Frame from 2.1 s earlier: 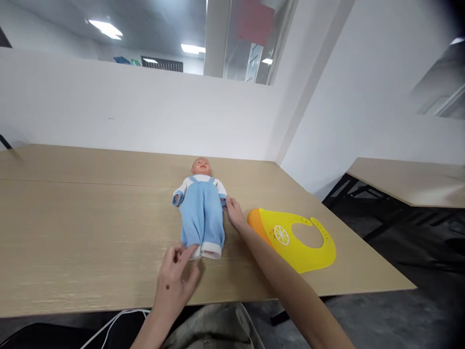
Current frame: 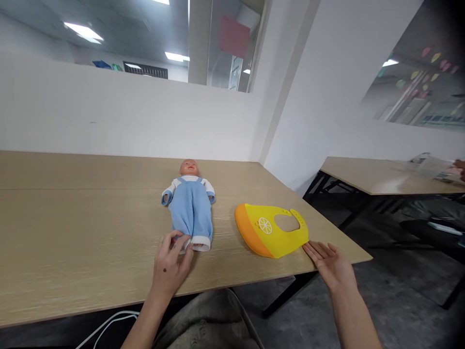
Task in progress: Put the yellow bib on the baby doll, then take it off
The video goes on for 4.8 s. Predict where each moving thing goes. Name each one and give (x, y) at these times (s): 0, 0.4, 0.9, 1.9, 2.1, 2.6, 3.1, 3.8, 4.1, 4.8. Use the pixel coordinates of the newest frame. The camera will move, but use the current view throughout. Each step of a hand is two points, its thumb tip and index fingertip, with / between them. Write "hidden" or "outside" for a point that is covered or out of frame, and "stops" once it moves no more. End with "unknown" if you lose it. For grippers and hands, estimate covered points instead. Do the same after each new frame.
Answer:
yellow bib with orange pocket: (270, 230) (271, 229) (261, 215) (208, 218) (197, 202) (193, 185) (191, 191) (190, 196) stops
left hand: (188, 244)/(191, 238) (186, 243)/(189, 236) (183, 240)/(187, 234) (150, 219)/(157, 213) (159, 173)/(165, 180) (178, 154)/(179, 162) (180, 169)/(179, 171) (184, 171)/(186, 174) stops
right hand: (324, 246)/(321, 240) (302, 232)/(298, 226) (285, 194)/(281, 190) (235, 152)/(220, 151) (220, 139)/(212, 142) (208, 144)/(206, 150) (205, 162)/(205, 166) (200, 175)/(198, 174) (197, 175)/(194, 172) (196, 175)/(191, 173)

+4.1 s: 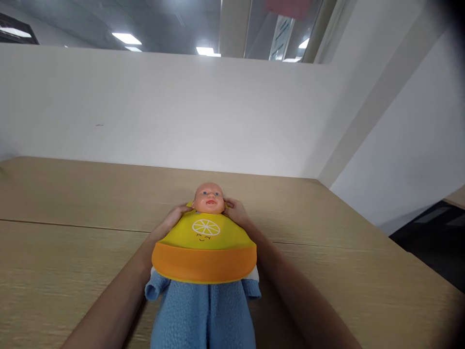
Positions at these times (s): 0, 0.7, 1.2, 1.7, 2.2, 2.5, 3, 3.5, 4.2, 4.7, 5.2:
left hand: (197, 209)/(201, 206) (196, 208)/(200, 207) (197, 205)/(201, 210) (195, 203)/(199, 205) (190, 202)/(191, 204) stops

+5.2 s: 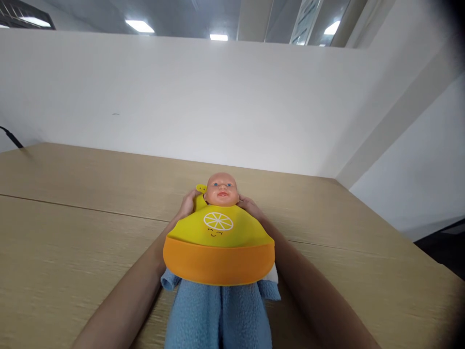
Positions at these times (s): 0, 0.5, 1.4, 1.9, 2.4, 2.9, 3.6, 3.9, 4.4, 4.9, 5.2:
left hand: (204, 192)/(206, 193) (207, 191)/(206, 190) (207, 193)/(204, 193) (207, 194)/(202, 196) (204, 194)/(204, 197) (205, 193)/(206, 201) (205, 199)/(203, 200) (205, 203)/(205, 195) (205, 200)/(205, 194) (206, 201)/(208, 199) (200, 201)/(206, 203)
right hand: (233, 204)/(226, 198) (232, 205)/(224, 198) (231, 203)/(224, 198) (231, 203)/(224, 197) (231, 202)/(224, 195) (231, 201)/(224, 195) (231, 201)/(223, 194) (231, 200)/(224, 193) (230, 201)/(224, 196) (235, 203)/(228, 200) (241, 203)/(236, 208)

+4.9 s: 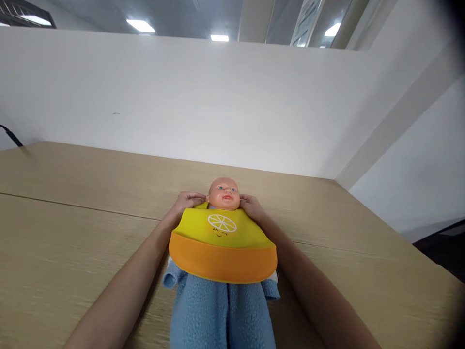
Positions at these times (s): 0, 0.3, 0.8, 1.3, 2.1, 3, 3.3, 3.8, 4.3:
yellow bib with orange pocket: (223, 243) (222, 243) (222, 239) (221, 239) (219, 235) (220, 254) stops
left hand: (207, 201)/(209, 199) (201, 201)/(207, 203) (202, 209)/(206, 204) (199, 210)/(201, 209) (192, 215)/(192, 203) (177, 277)/(178, 246) (174, 272)/(177, 244) (152, 325)/(161, 301) outside
right hand: (236, 203)/(228, 200) (242, 203)/(237, 208) (245, 212)/(238, 211) (246, 213)/(243, 214) (248, 219)/(247, 212) (262, 295)/(261, 259) (264, 285)/(262, 255) (273, 327)/(271, 296) outside

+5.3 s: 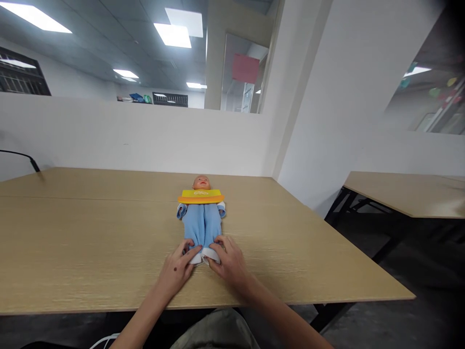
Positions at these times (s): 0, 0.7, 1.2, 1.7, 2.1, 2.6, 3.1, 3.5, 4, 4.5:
left hand: (191, 258)/(202, 248) (187, 256)/(198, 247) (193, 257)/(200, 247) (191, 256)/(199, 247) (192, 259)/(200, 245) (204, 256)/(205, 247) (201, 253)/(207, 252) (193, 259)/(203, 250) (188, 255)/(194, 251) (187, 260)/(184, 244)

